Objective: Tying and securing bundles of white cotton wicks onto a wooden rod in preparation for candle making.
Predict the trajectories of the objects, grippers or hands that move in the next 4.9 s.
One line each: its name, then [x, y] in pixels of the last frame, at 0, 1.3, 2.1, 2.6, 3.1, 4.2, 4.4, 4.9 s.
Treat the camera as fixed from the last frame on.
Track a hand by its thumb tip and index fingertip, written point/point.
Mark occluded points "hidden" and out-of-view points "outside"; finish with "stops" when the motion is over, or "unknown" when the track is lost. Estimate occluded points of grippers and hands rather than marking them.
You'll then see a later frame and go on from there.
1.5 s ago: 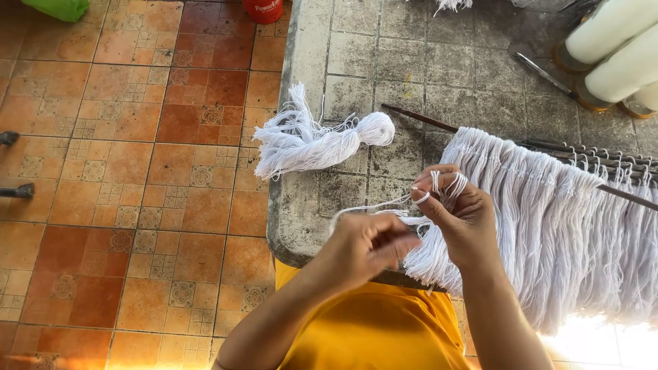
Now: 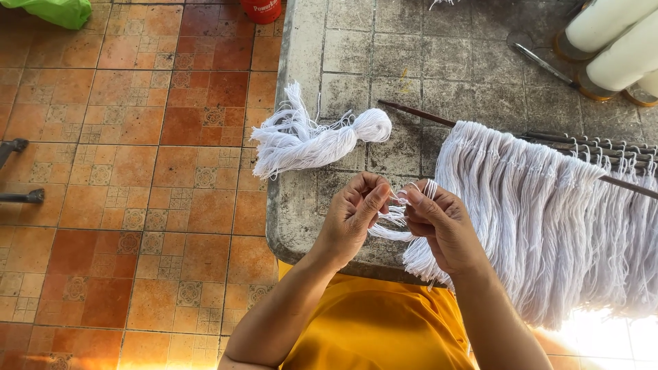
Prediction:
small bunch of looped white wicks: [409, 211] [419, 206] [403, 206] [456, 189] [419, 185] [417, 182] [428, 251] [434, 191]
single white wick strand: hidden hidden hidden hidden hidden [383, 157] [369, 185] [398, 181]
left hand: [385, 190]/[388, 198] [399, 185]/[399, 181] [416, 206]/[400, 193] [365, 174]/[369, 178] [358, 152]/[358, 134] [356, 148]/[357, 134] [358, 147]/[355, 126] [381, 194]/[399, 178]
right hand: [413, 193]/[402, 198] [448, 190]/[410, 191] [437, 186]/[410, 207] [547, 144]/[530, 156] [394, 148]/[394, 142] [410, 166]/[412, 164] [437, 218]/[432, 224] [425, 168]/[429, 161]

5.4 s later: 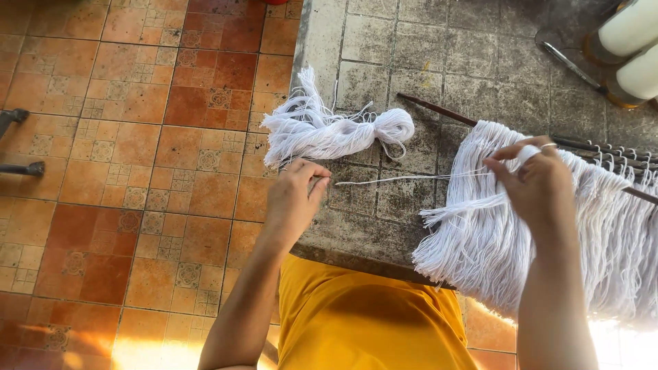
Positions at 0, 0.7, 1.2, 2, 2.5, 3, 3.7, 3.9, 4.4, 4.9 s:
small bunch of looped white wicks: [488, 200] [416, 200] [445, 199] [441, 202] [435, 200] [431, 200] [424, 206] stops
single white wick strand: [411, 178] [434, 183] [430, 174] [413, 195] [412, 202] [412, 201] [403, 191] [400, 192] [409, 191] [405, 182]
left hand: [326, 180]/[327, 176] [360, 170]/[361, 167] [424, 204]/[418, 180] [404, 193]/[404, 187] [415, 197]/[400, 158] [415, 199]/[406, 159] [409, 189]/[405, 182] [401, 183]/[399, 182] [407, 193]/[407, 184] [386, 172]/[386, 137]
right hand: [487, 166]/[495, 162] [377, 198]/[376, 204] [435, 178]/[421, 180] [428, 185]/[420, 191] [416, 197]/[412, 199] [416, 192]/[407, 189] [404, 191]/[403, 191] [406, 190]/[403, 189] [411, 187]/[405, 186] [406, 196]/[405, 187]

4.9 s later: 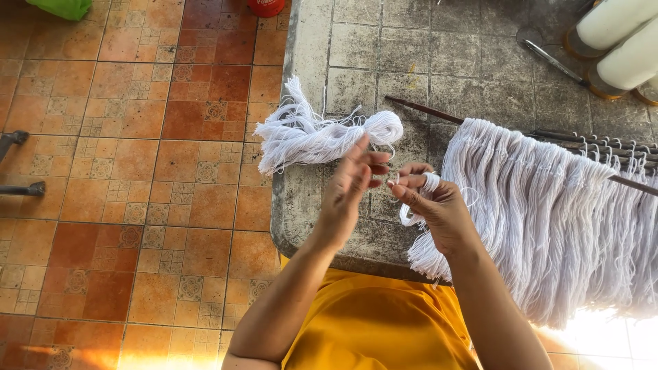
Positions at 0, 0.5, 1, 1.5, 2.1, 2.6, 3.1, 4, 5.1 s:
small bunch of looped white wicks: [414, 206] [470, 183] [428, 185] [435, 213] [444, 203] [422, 213] [407, 218] [401, 220] [412, 210]
single white wick strand: [391, 179] [419, 163] [389, 176] [360, 211] [370, 201] [412, 199] [408, 190] [394, 190] [406, 196]
left hand: [369, 169]/[371, 137] [334, 180]/[340, 183] [370, 181]/[372, 185] [390, 213]/[394, 217] [419, 239]/[413, 243] [405, 193]/[401, 195] [408, 194]/[407, 192] [383, 186]/[386, 192] [398, 196]/[398, 199]
right hand: [393, 193]/[392, 185] [519, 146]/[517, 147] [386, 198]/[396, 174] [385, 226]/[385, 217] [416, 189]/[422, 184] [411, 205]/[416, 203] [416, 187]/[407, 195] [406, 195]/[405, 197] [411, 210]/[406, 219]

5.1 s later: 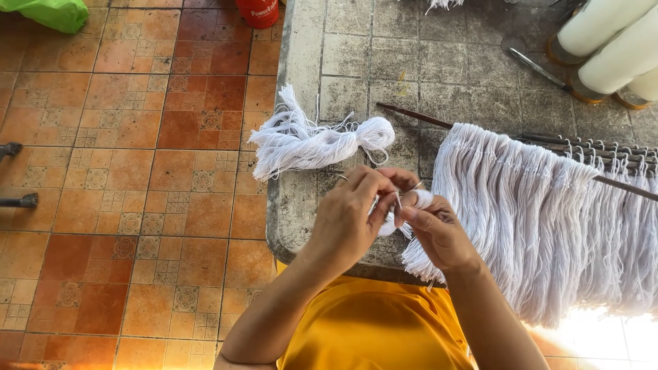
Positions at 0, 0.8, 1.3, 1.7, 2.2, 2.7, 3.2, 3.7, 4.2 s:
knotted bundle of white cotton wicks: [317, 144] [317, 144] [317, 144] [317, 144] [317, 144] [314, 146] [337, 173] [330, 156] [335, 139]
small bunch of looped white wicks: [404, 211] [412, 200] [438, 182] [398, 165] [398, 162] [445, 269] [431, 187] [432, 202] [421, 265]
single white wick strand: hidden hidden hidden hidden [377, 152] [389, 227] [376, 211] [384, 212] [381, 278]
left hand: [390, 196]/[389, 200] [415, 211]/[376, 161] [356, 184]/[356, 168] [365, 154]/[367, 150] [363, 149]/[371, 145] [358, 149]/[367, 139] [375, 173]/[387, 153] [367, 168]/[380, 150] [388, 168]/[389, 155]
right hand: [403, 211]/[399, 220] [449, 176]/[413, 159] [519, 149]/[509, 171] [383, 154]/[389, 151] [388, 160]/[389, 157] [409, 237]/[402, 233] [409, 180]/[409, 173] [415, 231]/[409, 224] [415, 264]/[412, 261]

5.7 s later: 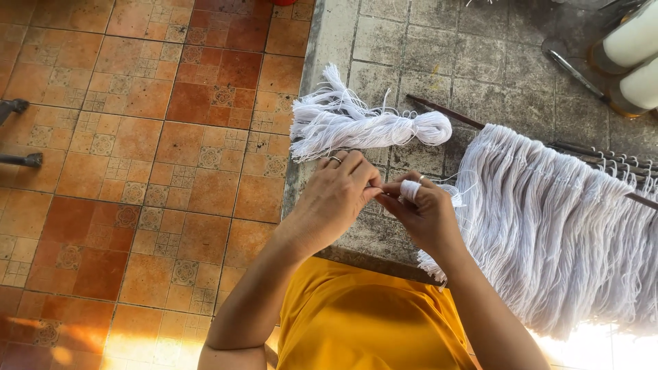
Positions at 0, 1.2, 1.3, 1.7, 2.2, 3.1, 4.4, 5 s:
small bunch of looped white wicks: [427, 192] [504, 196] [511, 196] [443, 185] [451, 204] [450, 211] [438, 222] [448, 222]
single white wick strand: [382, 190] [460, 178] [459, 169] [409, 183] [400, 200] [440, 189] [417, 186] [429, 193]
left hand: [379, 186]/[372, 187] [390, 199]/[398, 199] [372, 185]/[380, 183] [403, 184]/[406, 183] [420, 207]/[417, 203] [433, 190]/[428, 189] [401, 176]/[408, 186] [426, 192]/[424, 197]
right hand: [377, 199]/[375, 189] [528, 164]/[537, 177] [543, 156]/[553, 170] [411, 191]/[413, 182] [414, 211]/[416, 202] [428, 188]/[431, 183] [436, 193]/[426, 194] [442, 192]/[419, 188]

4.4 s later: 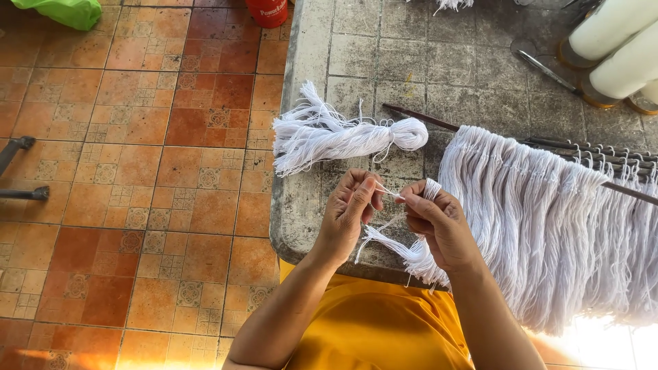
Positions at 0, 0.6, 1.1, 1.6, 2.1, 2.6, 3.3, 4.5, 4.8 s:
small bunch of looped white wicks: [413, 226] [417, 225] [403, 229] [394, 215] [412, 202] [473, 184] [402, 162] [462, 208] [424, 190]
single white wick strand: hidden hidden hidden hidden hidden hidden hidden [392, 187] [367, 193]
left hand: [370, 184]/[379, 193] [393, 198]/[393, 203] [380, 200]/[367, 191] [366, 187]/[377, 180] [403, 200]/[384, 193] [364, 178]/[377, 174] [369, 150]/[376, 145] [329, 193]/[333, 181] [337, 195]/[333, 192]
right hand: [408, 198]/[400, 200] [407, 197]/[389, 194] [386, 210]/[383, 218] [427, 177]/[376, 169] [456, 173]/[401, 154] [585, 155]/[564, 164] [395, 171]/[400, 170] [463, 167]/[476, 158] [382, 203]/[383, 191]

